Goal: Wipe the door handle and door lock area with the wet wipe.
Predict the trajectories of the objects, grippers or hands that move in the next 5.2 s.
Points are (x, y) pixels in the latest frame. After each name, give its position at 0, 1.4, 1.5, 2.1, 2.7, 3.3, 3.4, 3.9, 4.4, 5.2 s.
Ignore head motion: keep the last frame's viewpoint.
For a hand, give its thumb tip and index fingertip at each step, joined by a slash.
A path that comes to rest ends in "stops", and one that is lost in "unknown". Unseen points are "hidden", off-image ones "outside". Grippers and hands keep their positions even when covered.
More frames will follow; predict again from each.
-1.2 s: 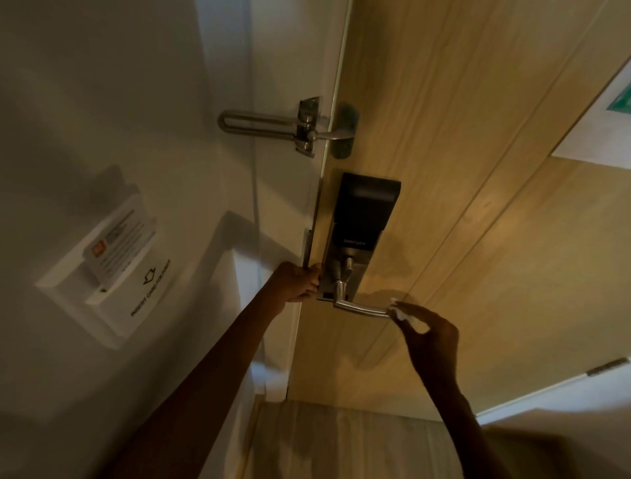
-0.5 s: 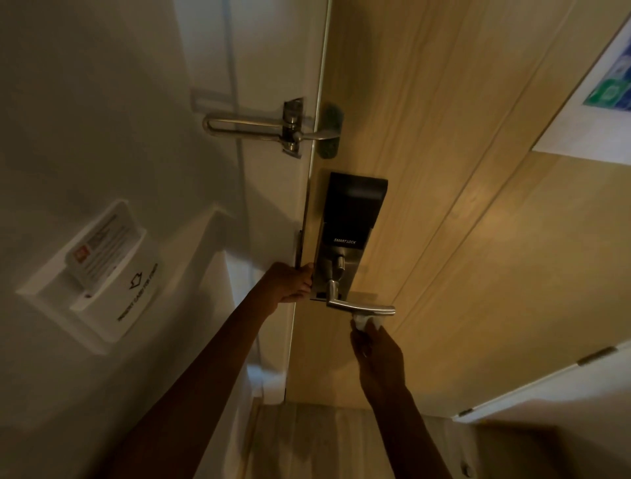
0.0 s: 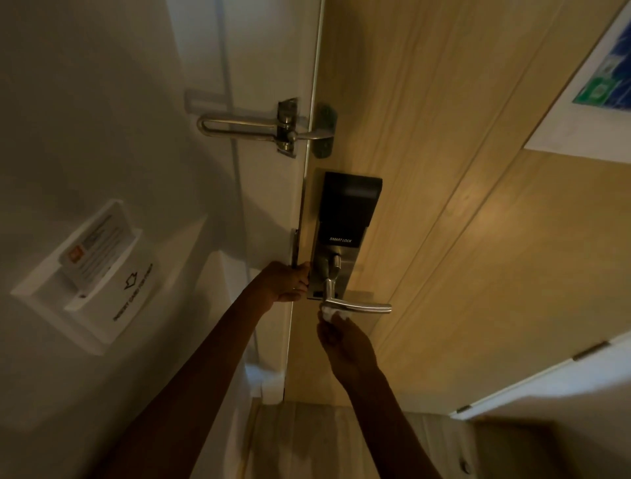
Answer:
small white wet wipe: (331, 313) (383, 303) (360, 305) (336, 288) (323, 303) (345, 297) (343, 296) (370, 301) (385, 304) (322, 294)
right hand: (329, 318)/(326, 309) (377, 301)/(380, 297) (355, 305)/(354, 298) (333, 285)/(331, 289) (329, 309)/(328, 296) (344, 288)/(342, 306) (337, 292)/(335, 305) (356, 292)/(361, 302) (374, 294)/(370, 303) (327, 313)/(323, 299)

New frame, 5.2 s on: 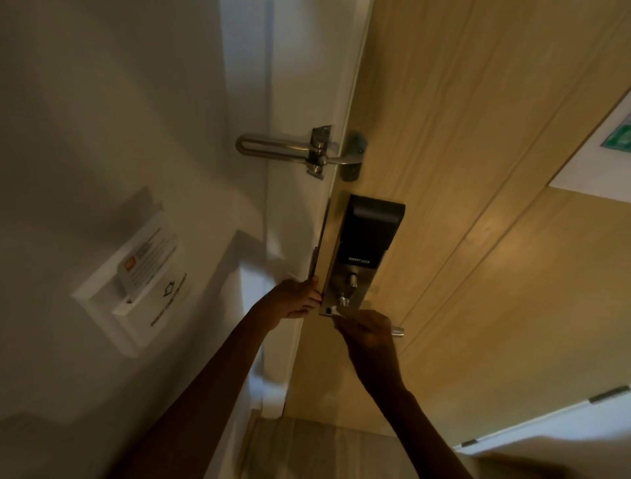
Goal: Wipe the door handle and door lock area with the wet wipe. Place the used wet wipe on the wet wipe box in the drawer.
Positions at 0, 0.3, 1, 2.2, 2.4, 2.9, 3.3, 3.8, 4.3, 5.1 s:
small white wet wipe: (336, 312) (403, 331) (360, 339) (398, 342) (404, 342) (376, 300) (361, 297) (455, 330) outside outside
left hand: (319, 277)/(323, 298) (320, 278)/(323, 298) (319, 280)/(325, 301) (326, 275)/(326, 290) (322, 267)/(327, 287) (323, 267)/(326, 287) (323, 270)/(327, 287) (334, 342)/(332, 350) (556, 425)/(543, 427) outside
right hand: (340, 332)/(336, 317) (399, 330)/(399, 320) (362, 338)/(354, 332) unknown

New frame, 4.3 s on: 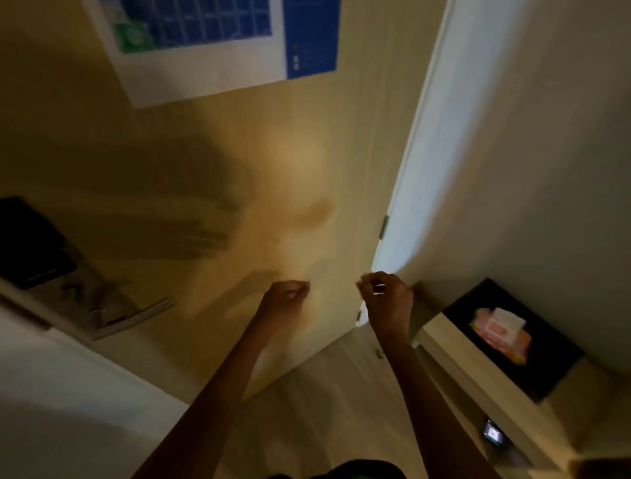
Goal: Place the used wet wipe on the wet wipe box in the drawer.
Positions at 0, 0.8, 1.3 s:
small white wet wipe: (373, 286) (542, 351) (572, 348)
left hand: (308, 285)/(310, 290) (488, 305)/(470, 287) (513, 289)/(493, 283)
right hand: (360, 280)/(362, 280) (538, 349)/(541, 350) (570, 344)/(576, 346)

